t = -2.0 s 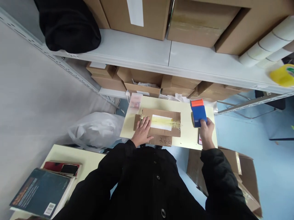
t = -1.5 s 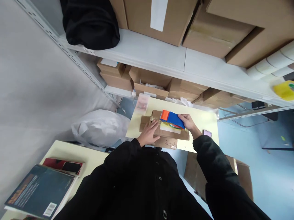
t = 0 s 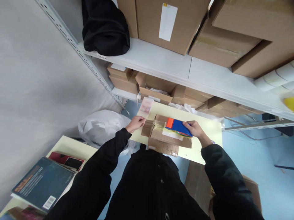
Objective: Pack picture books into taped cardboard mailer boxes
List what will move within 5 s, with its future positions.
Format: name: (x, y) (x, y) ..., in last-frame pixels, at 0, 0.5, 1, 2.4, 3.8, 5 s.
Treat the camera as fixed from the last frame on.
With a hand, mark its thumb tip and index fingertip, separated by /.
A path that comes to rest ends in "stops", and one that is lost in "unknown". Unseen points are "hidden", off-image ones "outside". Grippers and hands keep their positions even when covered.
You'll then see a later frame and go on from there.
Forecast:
small cardboard mailer box: (167, 136) (167, 136) hidden (177, 135) hidden (173, 132)
blue and orange tape dispenser: (178, 127) (176, 128) (177, 128) (212, 138) (211, 143) (213, 138)
right hand: (182, 124)/(187, 130) (180, 124)/(185, 131) (180, 125)/(187, 132) (213, 134)/(221, 141) (213, 140)/(215, 146) (219, 141)/(219, 145)

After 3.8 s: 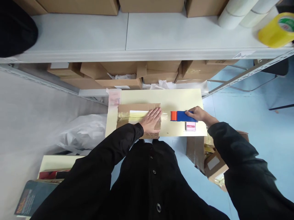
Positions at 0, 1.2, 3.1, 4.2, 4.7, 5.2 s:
blue and orange tape dispenser: (184, 116) (182, 113) (164, 121) stops
right hand: (184, 112)/(190, 117) (189, 112)/(191, 116) (156, 135)/(161, 121) (159, 113)/(163, 105) (160, 132)/(156, 128) (160, 102)/(163, 105)

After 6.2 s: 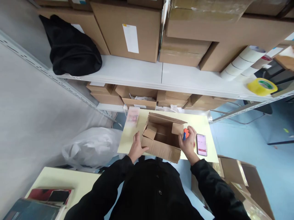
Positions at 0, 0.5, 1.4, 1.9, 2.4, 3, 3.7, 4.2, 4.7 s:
left hand: (147, 147)/(140, 131) (156, 142)/(158, 138) (143, 135)/(142, 132) (147, 138)/(145, 126) (149, 147)/(147, 127) (151, 149)/(148, 126) (152, 150)/(144, 127) (150, 140)/(142, 127) (141, 132)/(137, 126)
right hand: (181, 134)/(186, 126) (175, 139)/(173, 135) (175, 142)/(173, 140) (174, 140)/(170, 140) (182, 137)/(179, 130) (178, 148)/(186, 133) (177, 145)/(183, 128) (181, 139)/(183, 127) (186, 134)/(185, 131)

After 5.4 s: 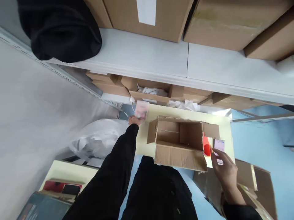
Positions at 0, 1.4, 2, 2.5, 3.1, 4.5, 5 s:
pink book in translucent wrap: (142, 111) (128, 116) (169, 146) (188, 142) (185, 137) stops
left hand: (143, 118)/(135, 116) (126, 124)/(124, 118) (155, 142)/(153, 126) (173, 143)/(171, 136) (176, 137)/(173, 134) (154, 138)/(155, 125) (163, 137)/(155, 119)
right hand: (212, 154)/(212, 149) (165, 152)/(166, 140) (192, 151)/(190, 141) (210, 147)/(206, 142) unknown

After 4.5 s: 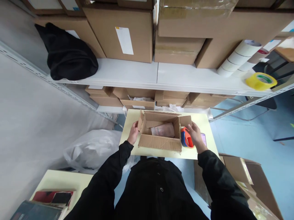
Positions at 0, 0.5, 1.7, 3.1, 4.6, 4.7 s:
small cardboard mailer box: (160, 130) (161, 130) (160, 130) (158, 125) (159, 128) (159, 129)
left hand: (137, 129)/(139, 122) (145, 129)/(140, 118) (151, 136)/(150, 122) (141, 127)/(137, 118) (150, 143)/(151, 128) (150, 142)/(151, 128)
right hand: (188, 125)/(187, 120) (178, 128)/(179, 120) (179, 127)/(175, 121) (173, 131)/(177, 118) (183, 141)/(185, 136) (182, 143)/(185, 137)

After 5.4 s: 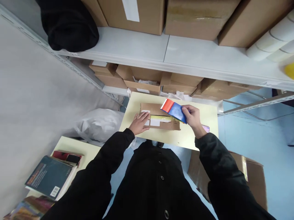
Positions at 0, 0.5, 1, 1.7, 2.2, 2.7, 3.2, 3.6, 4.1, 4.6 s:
blue and orange tape dispenser: (175, 111) (157, 111) (157, 112) (166, 112) (163, 114) (165, 113) (167, 113) (178, 113) (199, 117) (192, 120)
left hand: (149, 129)/(151, 116) (144, 116)/(145, 111) (147, 110)/(147, 113) (135, 110)/(134, 114) (141, 115)/(142, 117) (147, 121)/(143, 106) unknown
right hand: (183, 108)/(180, 109) (163, 107)/(165, 109) (162, 107)/(164, 110) (170, 108)/(171, 111) (167, 110)/(168, 112) (168, 110)/(168, 112) (169, 109)/(168, 111) (178, 110)/(177, 112) (201, 115)/(199, 115) (193, 118)/(192, 119)

